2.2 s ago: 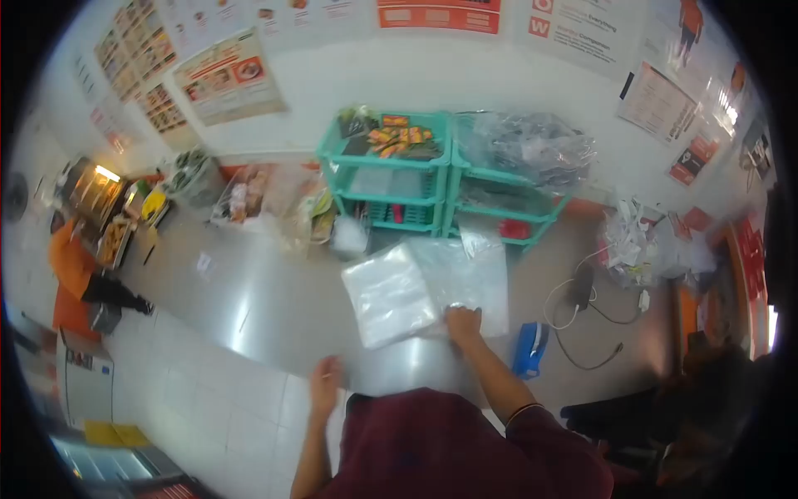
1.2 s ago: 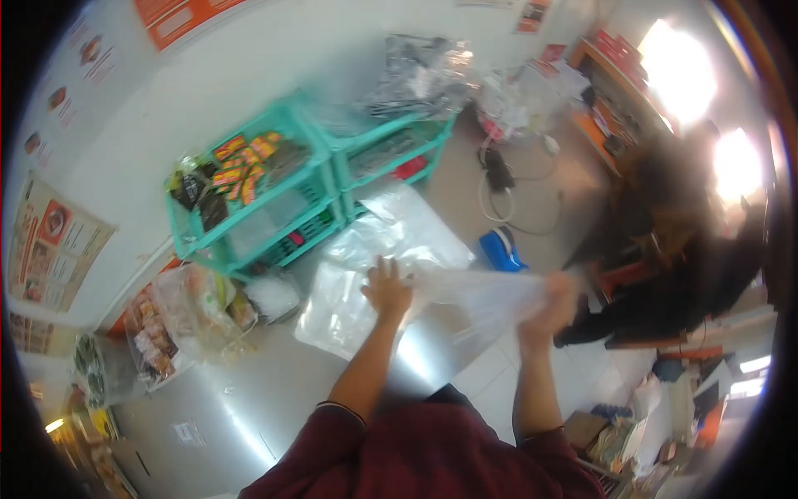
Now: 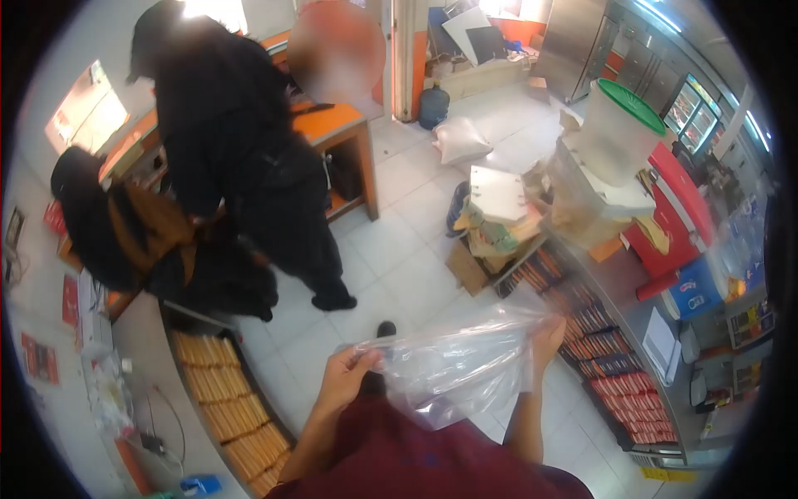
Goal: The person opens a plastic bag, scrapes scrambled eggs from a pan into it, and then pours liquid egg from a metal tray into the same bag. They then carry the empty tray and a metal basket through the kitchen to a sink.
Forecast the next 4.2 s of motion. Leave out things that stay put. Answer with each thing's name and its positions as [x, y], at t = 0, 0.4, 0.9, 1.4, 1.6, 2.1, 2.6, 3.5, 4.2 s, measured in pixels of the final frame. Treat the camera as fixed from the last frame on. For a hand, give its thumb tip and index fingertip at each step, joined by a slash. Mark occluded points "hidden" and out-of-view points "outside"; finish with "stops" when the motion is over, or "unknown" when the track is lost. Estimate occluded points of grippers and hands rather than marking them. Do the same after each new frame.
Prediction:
clear plastic bag: [455, 364] [447, 191] [480, 83] [476, 52] [479, 53] [530, 74] [578, 91] [643, 125] [674, 154]
left hand: [378, 356]/[382, 353] [486, 193]/[467, 199] [440, 58]/[441, 63] [462, 47]/[464, 48] [475, 43]/[480, 43] [522, 56]/[522, 55] [555, 94]/[555, 96] [647, 116]/[647, 118] [675, 147]/[675, 150]
right hand: [554, 315]/[545, 321] [463, 194]/[474, 197] [525, 101]/[524, 102] [494, 57]/[500, 47] [490, 58]/[492, 54] [549, 87]/[549, 89] [585, 117]/[584, 121] [648, 133]/[647, 132] [679, 155]/[678, 158]

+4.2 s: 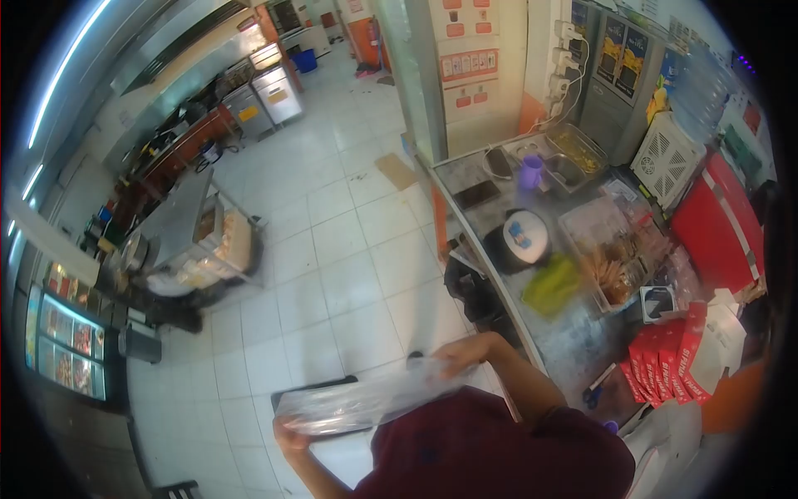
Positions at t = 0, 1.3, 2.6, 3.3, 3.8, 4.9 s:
clear plastic bag: [362, 402] [453, 195] [502, 179] [508, 180] [501, 181] [489, 188]
wire mesh basket: [576, 150] [576, 150] [576, 150] [587, 137] [572, 145] [522, 174]
left hand: [290, 416]/[289, 405] [455, 202]/[465, 183] [494, 163]/[505, 173] [486, 153]/[471, 135] [470, 179]/[470, 182] [469, 200]/[471, 182]
right hand: [435, 374]/[427, 372] [495, 220]/[499, 218] [561, 167]/[562, 174] [607, 157]/[608, 160] [601, 183]/[600, 184] [534, 211]/[533, 209]

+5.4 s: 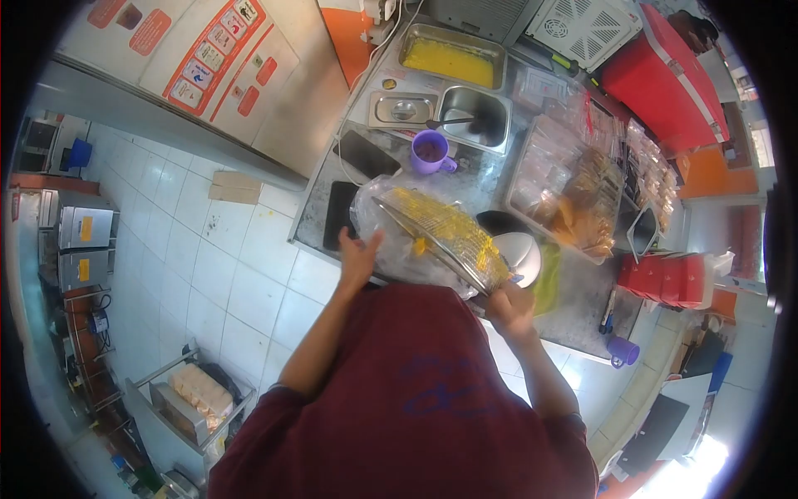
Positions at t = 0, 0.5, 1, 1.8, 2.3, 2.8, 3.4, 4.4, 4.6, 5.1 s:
wire mesh basket: [446, 237] [433, 251] [425, 259] [401, 260] [388, 258] [390, 250] [385, 262] [383, 249] [384, 254] [384, 260]
left hand: [374, 237]/[353, 233] [361, 230]/[370, 228] [353, 230]/[366, 230] [348, 231]/[360, 227] [349, 231]/[361, 227] [349, 227]/[362, 222] [345, 229]/[355, 220] [357, 242]/[361, 231] [350, 240]/[358, 229] [352, 230]/[350, 225]
right hand: [494, 297]/[500, 304] [488, 304]/[497, 311] [489, 306]/[497, 315] [475, 301]/[477, 303] [451, 288]/[447, 289] [449, 288]/[444, 292] [455, 294]/[452, 298] [452, 284]/[446, 283] [456, 289]/[452, 289] [456, 293]/[459, 295]

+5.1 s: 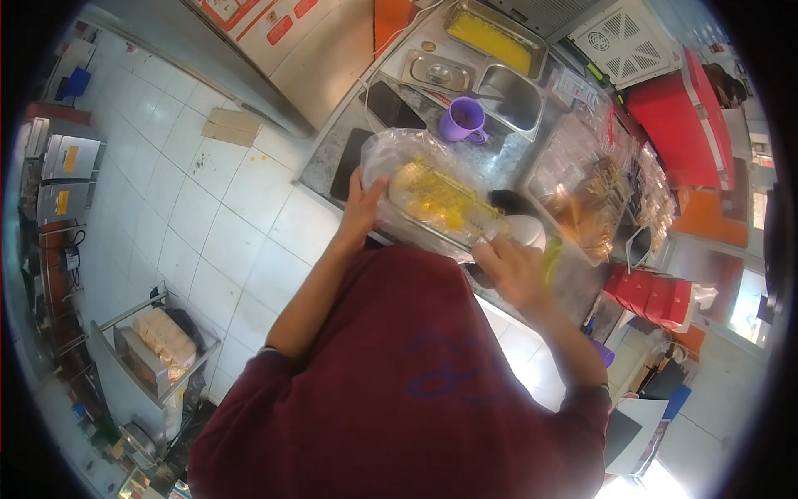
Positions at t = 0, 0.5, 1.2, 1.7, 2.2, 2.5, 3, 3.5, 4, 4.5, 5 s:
clear plastic bag: [418, 190] [417, 198] [419, 198] [423, 196] [425, 201] [423, 200] [425, 201] [423, 200] [428, 201] stops
wire mesh basket: [446, 206] [462, 194] [452, 206] [460, 214] [474, 212] [475, 210] [476, 211] [468, 226] [481, 226] stops
left hand: [380, 177]/[374, 173] [387, 219]/[379, 194] [402, 226]/[381, 197] [405, 218]/[392, 186] [402, 217]/[382, 190] [401, 217]/[384, 190] [402, 218]/[386, 190] [379, 231]/[353, 189] [422, 139]/[417, 134] [402, 138]/[406, 135] [404, 140]/[408, 136]
right hand: [489, 260]/[494, 262] [503, 250]/[504, 250] [495, 261]/[498, 265] [500, 272]/[506, 274] [528, 271]/[531, 282] [528, 280]/[532, 292] [528, 281]/[534, 292] [522, 290]/[530, 302] [527, 299]/[536, 311] [516, 297]/[529, 306] [524, 287]/[532, 295]

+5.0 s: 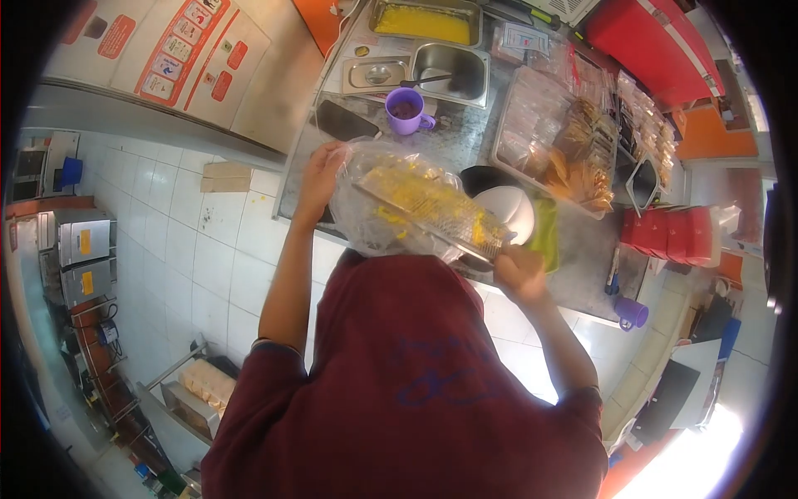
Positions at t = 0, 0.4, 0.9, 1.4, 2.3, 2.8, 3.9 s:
wire mesh basket: [434, 212] [441, 188] [435, 200] [454, 193] [463, 192] [308, 187] [385, 189]
left hand: [341, 152]/[347, 146] [314, 159]/[317, 143] [349, 210]/[332, 194] [332, 198]/[311, 183] [328, 233]/[333, 230] [347, 363]/[353, 366] [405, 415]/[408, 414]
right hand: [500, 264]/[508, 271] [534, 215]/[545, 223] [515, 231]/[521, 241] [523, 240]/[525, 249] [535, 247]/[533, 239] [393, 210]/[395, 199] [409, 216]/[414, 205]

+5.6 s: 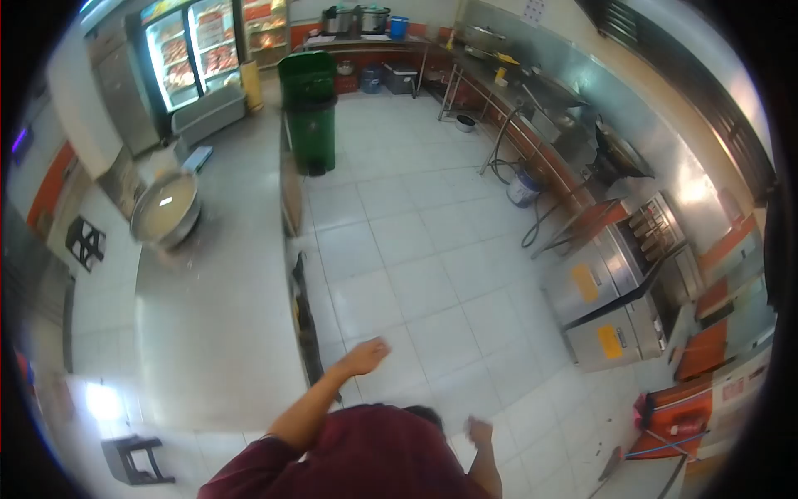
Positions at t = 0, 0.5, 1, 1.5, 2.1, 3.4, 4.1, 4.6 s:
left hand: [387, 354]/[383, 355] [397, 245]/[400, 252] [405, 170]/[403, 175] [424, 99]/[422, 103] [420, 79]/[418, 83] [488, 55]/[488, 57] stops
right hand: [465, 425]/[467, 422] [491, 301]/[492, 308] [492, 155]/[492, 157] [481, 129]/[483, 132] [487, 64]/[488, 65] [500, 44]/[502, 45] [503, 49]/[504, 50] [497, 44]/[499, 45]

